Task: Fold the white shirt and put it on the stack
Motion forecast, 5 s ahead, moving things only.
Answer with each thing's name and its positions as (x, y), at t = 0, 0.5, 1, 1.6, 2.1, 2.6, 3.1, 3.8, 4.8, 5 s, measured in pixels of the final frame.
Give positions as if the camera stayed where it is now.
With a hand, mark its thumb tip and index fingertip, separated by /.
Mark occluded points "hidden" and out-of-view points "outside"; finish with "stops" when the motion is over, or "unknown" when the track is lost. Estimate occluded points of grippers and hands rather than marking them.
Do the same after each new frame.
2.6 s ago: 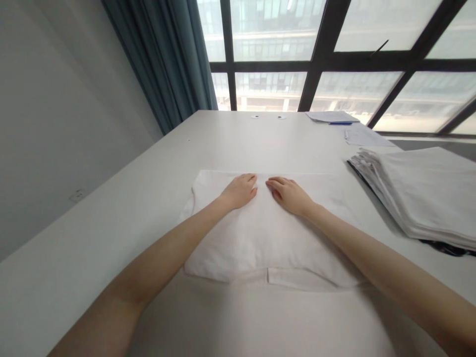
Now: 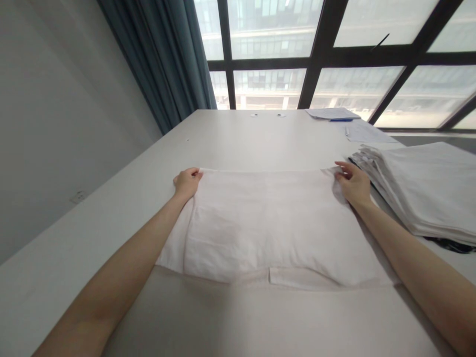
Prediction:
left hand: (201, 174)/(202, 173) (201, 176)/(201, 173) (200, 176)/(200, 172) (238, 185)/(245, 178) (263, 195)/(261, 177) unknown
right hand: (336, 173)/(334, 163) (336, 176)/(336, 162) (296, 189)/(290, 175) (289, 195)/(283, 182) (291, 193)/(288, 180) (316, 183)/(317, 174) (271, 188)/(269, 176) (313, 182)/(315, 172) (318, 182)/(320, 171) (318, 182)/(321, 172)

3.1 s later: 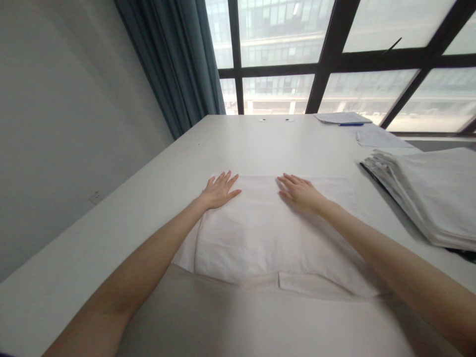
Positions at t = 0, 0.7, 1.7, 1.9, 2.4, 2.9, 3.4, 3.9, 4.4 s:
right hand: (281, 192)/(278, 180) (323, 187)/(324, 176) (328, 187)/(330, 176) (328, 187)/(332, 176) (329, 187)/(332, 177) (275, 221)/(269, 201) (335, 221)/(329, 201) stops

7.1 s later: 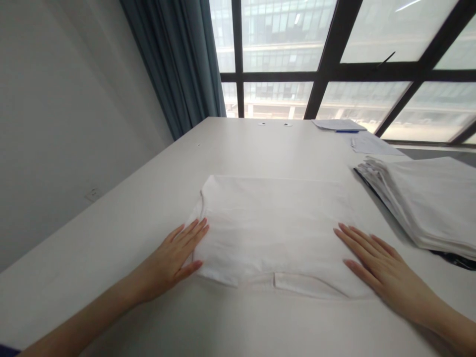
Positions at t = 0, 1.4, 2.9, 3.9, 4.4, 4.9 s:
white shirt: (276, 230) (276, 230) (277, 229) (277, 229) (290, 232) (305, 236)
left hand: (201, 264)/(208, 229) (221, 183)/(218, 174) (209, 177)/(209, 173) (223, 186)/(225, 176) (236, 196)/(235, 181) (255, 210)/(250, 194)
right hand: (346, 265)/(339, 233) (326, 190)/(330, 181) (344, 182)/(350, 176) (334, 193)/(347, 179) (351, 193)/(355, 196) (342, 166)/(348, 169)

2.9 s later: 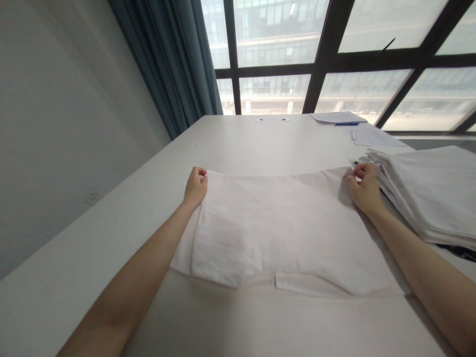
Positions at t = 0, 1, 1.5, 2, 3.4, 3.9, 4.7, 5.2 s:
white shirt: (277, 228) (278, 228) (291, 230) (307, 234) (295, 210) stops
left hand: (206, 177)/(206, 173) (221, 186)/(222, 175) (234, 196)/(232, 180) (253, 209)/(249, 193) (233, 232)/(246, 224) (240, 213)/(233, 222) (239, 216)/(248, 207) (238, 216)/(248, 204)
right hand: (346, 176)/(351, 170) (335, 189)/(348, 173) (353, 188)/(357, 191) (343, 161)/(349, 163) (301, 241)/(301, 241) (304, 240)/(304, 238) (306, 242)/(304, 240) (309, 244)/(308, 245)

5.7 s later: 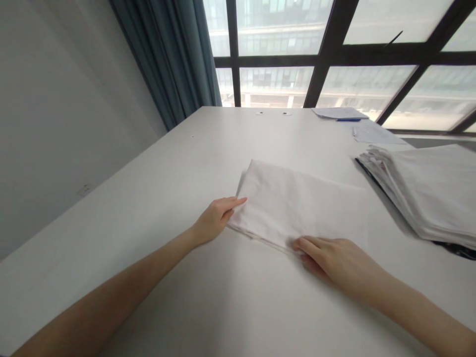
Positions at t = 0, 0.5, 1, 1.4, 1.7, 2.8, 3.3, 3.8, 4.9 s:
white shirt: (296, 208) (294, 199) stops
left hand: (234, 210)/(247, 200) (239, 214)/(249, 205) (245, 220)/(251, 211) (244, 220)/(250, 211) (240, 217)/(251, 211) (240, 220)/(254, 218) (232, 210)/(237, 210) (243, 221)/(253, 217) (241, 217)/(249, 217)
right hand: (305, 255)/(299, 256) (349, 196)/(345, 204) (350, 195)/(351, 186) (342, 202)/(343, 185) (354, 201)/(350, 185) (327, 209)/(319, 209) (330, 219)/(318, 213) (328, 218)/(322, 213) (326, 221)/(325, 217)

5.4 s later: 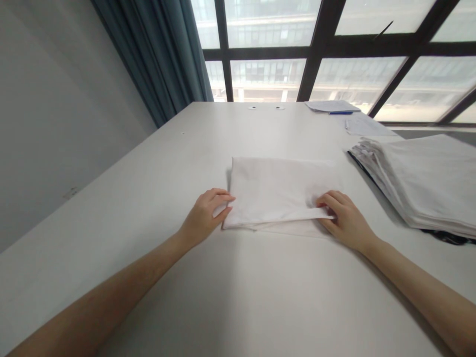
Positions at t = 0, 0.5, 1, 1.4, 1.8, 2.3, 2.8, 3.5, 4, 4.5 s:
white shirt: (283, 192) (284, 192) (284, 192) (284, 193) (282, 196) (282, 197) (273, 193) stops
left hand: (230, 206)/(234, 200) (231, 209)/(238, 194) (238, 228)/(246, 216) (234, 220)/(239, 221) (231, 218)/(232, 222) (234, 220)/(233, 226) (233, 233)/(227, 238) (226, 204)/(223, 195) (228, 209)/(224, 210) (230, 206)/(222, 210)
right hand: (319, 215)/(316, 210) (319, 218)/(315, 215) (330, 203)/(328, 203) (326, 211)/(330, 221) (317, 222)/(328, 240) (307, 225)/(320, 235) (325, 200)/(324, 198) (334, 201)/(324, 190) (332, 200)/(321, 197) (329, 201)/(317, 201)

